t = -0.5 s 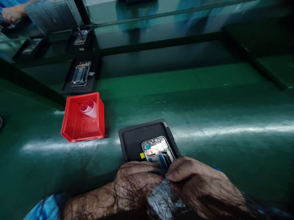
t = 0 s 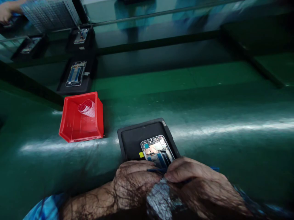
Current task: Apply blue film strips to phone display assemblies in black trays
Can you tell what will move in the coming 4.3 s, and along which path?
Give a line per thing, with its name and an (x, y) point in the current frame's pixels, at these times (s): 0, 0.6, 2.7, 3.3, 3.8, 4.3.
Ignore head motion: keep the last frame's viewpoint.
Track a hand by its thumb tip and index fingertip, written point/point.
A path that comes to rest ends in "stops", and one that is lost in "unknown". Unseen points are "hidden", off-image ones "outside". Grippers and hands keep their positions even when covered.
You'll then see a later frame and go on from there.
blue film sheet with white sticker strip: (160, 186) (160, 187) hidden hidden (166, 175) (164, 178)
black tweezers: (195, 186) (193, 190) (203, 141) (206, 150) (209, 148) (266, 210)
right hand: (180, 192)/(177, 196) (185, 197)/(187, 205) (175, 141)/(186, 147) (176, 145)/(187, 155) (180, 144)/(192, 153) (197, 187)/(216, 206)

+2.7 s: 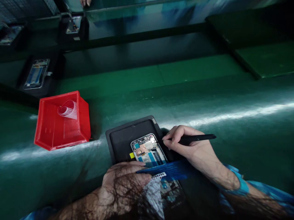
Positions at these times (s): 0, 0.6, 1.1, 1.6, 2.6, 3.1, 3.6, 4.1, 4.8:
blue film sheet with white sticker strip: hidden hidden (156, 177) (153, 181) (153, 182) (154, 181) stops
black tweezers: (191, 139) (193, 147) (196, 145) (249, 208) (217, 180) (183, 133) (182, 134) (183, 139) (181, 143)
right hand: (164, 140)/(175, 146) (166, 144)/(176, 154) (168, 143)/(180, 152) (185, 188)/(203, 210) (175, 175)/(192, 192) (158, 136)/(167, 137) (156, 135)/(163, 138) (157, 137)/(163, 142) (157, 140)/(162, 148)

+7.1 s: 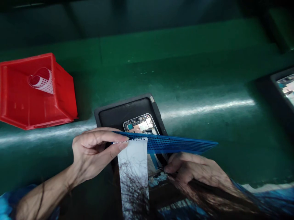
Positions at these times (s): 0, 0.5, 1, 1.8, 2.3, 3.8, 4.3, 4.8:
black tweezers: (202, 186) (201, 185) (201, 185) (202, 186) (203, 186) (204, 186) (205, 184) (238, 173)
left hand: (126, 143)/(125, 141) (125, 143)/(125, 141) (126, 144)/(126, 141) (129, 146)/(127, 143) (133, 143)/(136, 141) (135, 142)/(137, 141) (134, 142)/(137, 141) (134, 147)/(136, 147)
right hand: (175, 179)/(183, 191) (173, 180)/(182, 191) (173, 179)/(183, 190) (173, 183)/(183, 193) (171, 182)/(185, 192) (174, 181)/(187, 195) (181, 187)/(191, 196) (180, 178)/(209, 183)

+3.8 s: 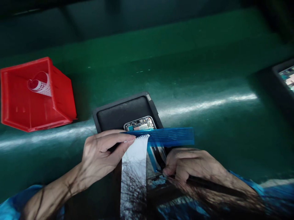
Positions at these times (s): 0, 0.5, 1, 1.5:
blue film sheet with white sticker strip: (142, 148) (142, 149) (138, 155) (133, 164)
black tweezers: (201, 183) (202, 180) (229, 168) (196, 147)
left hand: (132, 141)/(135, 140) (132, 141)/(135, 140) (131, 145)/(133, 145) (130, 148)/(132, 147)
right hand: (172, 178)/(185, 192) (178, 184)/(188, 192) (174, 174)/(202, 178) (150, 149)/(171, 157)

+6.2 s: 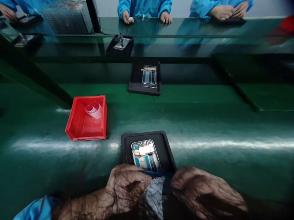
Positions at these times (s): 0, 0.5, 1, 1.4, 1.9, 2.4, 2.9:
black tweezers: hidden (202, 193) (201, 192) (201, 188) (201, 189) (200, 187) (200, 183)

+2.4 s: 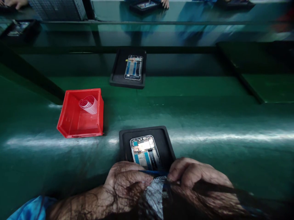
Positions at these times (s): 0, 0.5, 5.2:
black tweezers: (206, 187) (205, 183) (176, 143)
right hand: (194, 192)/(184, 194) (193, 193)/(187, 196) (154, 138)/(160, 146)

